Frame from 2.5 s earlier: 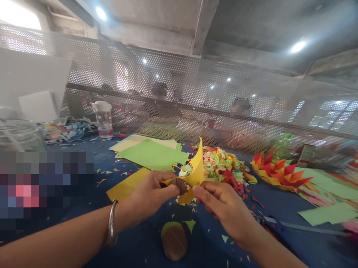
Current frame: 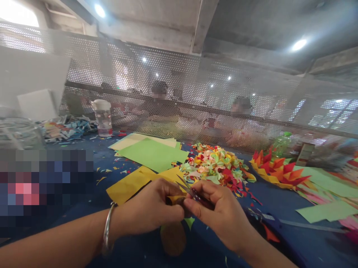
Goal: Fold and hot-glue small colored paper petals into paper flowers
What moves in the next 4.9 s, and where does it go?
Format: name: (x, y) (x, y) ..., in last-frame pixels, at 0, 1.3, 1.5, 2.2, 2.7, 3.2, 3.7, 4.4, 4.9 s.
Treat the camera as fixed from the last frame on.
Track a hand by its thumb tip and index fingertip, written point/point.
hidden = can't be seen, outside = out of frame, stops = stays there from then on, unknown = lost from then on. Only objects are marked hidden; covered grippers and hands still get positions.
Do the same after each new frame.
small metal snips: (191, 193) (189, 183) (189, 183) (189, 183) (189, 183) (189, 183) (190, 183) (193, 185) (194, 185)
small brown oval template: (176, 199) (179, 187) (179, 188) (180, 186) stops
yellow oval paper petal: (176, 199) hidden hidden hidden hidden hidden (179, 181) (186, 189) (185, 189)
left hand: (184, 211)/(186, 220) (188, 190)/(186, 195) (188, 191)/(185, 199) (188, 189)/(188, 195) (188, 190)/(187, 197) (188, 191)/(187, 198) (189, 191)/(184, 199) (185, 186)/(183, 193) (186, 186)/(182, 193)
right hand: (185, 203)/(190, 202) (193, 189)/(196, 203) (193, 189)/(195, 204) (194, 190)/(195, 206) (195, 189)/(198, 206) (193, 189)/(200, 205) (194, 190)/(202, 207) (196, 188)/(207, 206) (196, 187)/(207, 205)

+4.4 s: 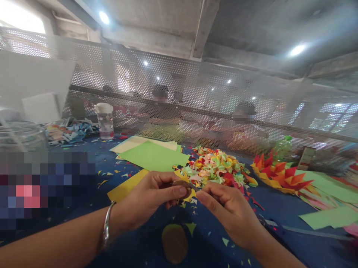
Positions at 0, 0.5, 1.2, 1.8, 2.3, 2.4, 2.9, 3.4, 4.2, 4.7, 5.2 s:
small metal snips: (195, 189) (196, 190) (195, 191) (193, 192) (197, 191) (197, 190) (200, 189) (200, 192) (202, 196) (204, 193) (209, 187)
yellow sheet with scalloped cutouts: (177, 177) (177, 177) (177, 177) (177, 177) (177, 177) (177, 177) (177, 177) (177, 177) (177, 177) (168, 219) (165, 202)
small brown oval template: (182, 188) (182, 188) (181, 191) (180, 191) (179, 197) (180, 205) (181, 236) (178, 239) (174, 234) (181, 191) (151, 170)
large brown round template: (175, 245) (175, 245) (175, 245) (175, 245) (175, 245) (175, 245) (175, 245) (174, 238) (170, 234) (189, 194) (162, 167)
yellow oval paper petal: (189, 194) (187, 194) hidden hidden hidden hidden (183, 240) (185, 263) (193, 237) stops
left hand: (188, 191)/(185, 197) (188, 191)/(185, 198) (188, 194)/(183, 201) (185, 198)/(184, 204) (186, 205)/(184, 206) (185, 212)/(187, 204) (184, 231)/(192, 234) (182, 262)/(190, 246) (173, 251)/(185, 241) (176, 195)/(181, 195) (162, 179)/(164, 173)
right hand: (198, 193)/(210, 211) (198, 191)/(210, 210) (197, 194)/(209, 212) (196, 195)/(209, 213) (197, 191)/(211, 209) (198, 189)/(211, 207) (195, 193)/(210, 207) (193, 198)/(209, 207) (192, 200)/(210, 207) (194, 196)/(210, 204) (200, 189)/(215, 200)

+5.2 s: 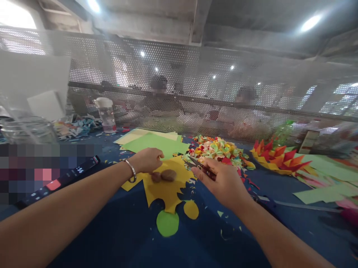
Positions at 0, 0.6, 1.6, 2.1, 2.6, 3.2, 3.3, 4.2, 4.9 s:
small metal snips: (202, 167) (204, 167) (201, 176) (195, 189) (195, 176) (209, 157) (208, 158) (195, 169) (194, 172)
yellow sheet with scalloped cutouts: (166, 183) (165, 186) (164, 157) (161, 157) stops
rectangular yellow paper sheet: (131, 182) (131, 182) (131, 182) (127, 175) (148, 173) (186, 170) (186, 163) (184, 190) (176, 213)
large light green paper sheet: (155, 144) (155, 144) (152, 136) (146, 138) stops
left hand: (162, 164)/(164, 160) (166, 166)/(165, 163) (159, 149)/(156, 145) (144, 174)/(139, 162) unknown
right hand: (195, 169)/(208, 178) (196, 169)/(209, 177) (191, 176)/(209, 183) (189, 191)/(202, 197) (188, 179)/(204, 187) (204, 154)/(204, 166) (203, 155)/(205, 166) (189, 179)/(192, 177) (186, 181)/(191, 179)

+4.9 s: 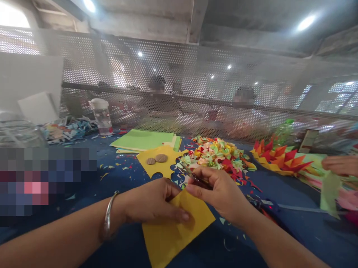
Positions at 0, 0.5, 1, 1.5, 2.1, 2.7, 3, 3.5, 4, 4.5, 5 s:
small metal snips: (194, 178) (196, 166) (202, 171) (201, 175) (201, 177) (201, 178) (200, 179) stops
rectangular yellow paper sheet: (175, 228) (173, 205) (170, 189) (175, 191) (176, 193) (175, 193) (174, 195) (175, 196) stops
left hand: (195, 218)/(191, 222) (188, 181)/(186, 194) (182, 165)/(184, 176) (186, 174)/(188, 182) (187, 176)/(188, 183) (187, 172)/(188, 186) (187, 174)/(189, 186) (186, 175)/(189, 189) (188, 175)/(191, 191) (190, 176)/(191, 191) (189, 173)/(190, 189)
right hand: (185, 189)/(190, 185) (193, 169)/(200, 180) (201, 172)/(211, 186) (202, 176)/(215, 189) (202, 177)/(215, 191) (202, 179)/(215, 192) (201, 180)/(215, 194) (201, 182)/(216, 196) stops

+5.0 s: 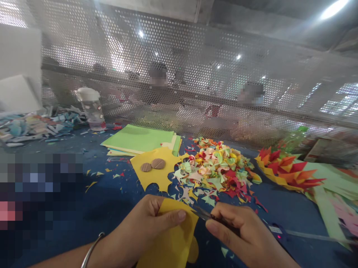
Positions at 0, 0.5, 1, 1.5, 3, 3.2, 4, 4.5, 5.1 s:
small metal snips: (204, 214) (204, 216) (204, 216) (203, 215) (202, 217) (201, 218) (200, 218) (200, 220) (199, 222)
rectangular yellow paper sheet: (169, 236) (169, 235) (170, 235) (170, 236) (172, 243) (172, 243) (174, 246) (174, 249) (175, 252)
left hand: (192, 213)/(192, 230) (189, 210)/(191, 227) (191, 212)/(193, 228) (193, 213)/(192, 232) (194, 219)/(196, 239) (194, 219)/(196, 239) (195, 222)/(197, 242) (196, 226)/(199, 244) (197, 232)/(202, 242)
right hand: (206, 221)/(224, 238) (206, 220)/(224, 238) (206, 219)/(224, 238) (206, 220)/(225, 239) (205, 221)/(225, 242) (205, 222)/(225, 242) (204, 221)/(226, 242) (203, 225)/(225, 245) (201, 227)/(223, 246)

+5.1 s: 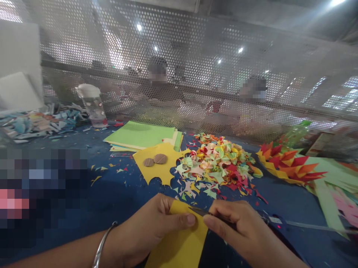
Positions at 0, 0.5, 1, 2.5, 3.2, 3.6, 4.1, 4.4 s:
small metal snips: (201, 211) (201, 211) (201, 211) (197, 218) (194, 223) (195, 222) (204, 211) (214, 193)
rectangular yellow paper sheet: (179, 238) (177, 237) (180, 239) (180, 257) outside outside (131, 235) (131, 215)
left hand: (200, 219)/(204, 229) (198, 217)/(204, 227) (200, 220)/(203, 232) (205, 237)/(202, 246) (205, 254)/(203, 249) (201, 251)/(198, 252) (169, 210)/(165, 211) (163, 187)/(166, 177)
right hand: (204, 216)/(225, 233) (203, 215)/(224, 233) (203, 215)/(225, 233) (198, 222)/(219, 241) (197, 229)/(217, 248) (198, 228)/(215, 247) (207, 220)/(231, 237) (216, 202)/(236, 221)

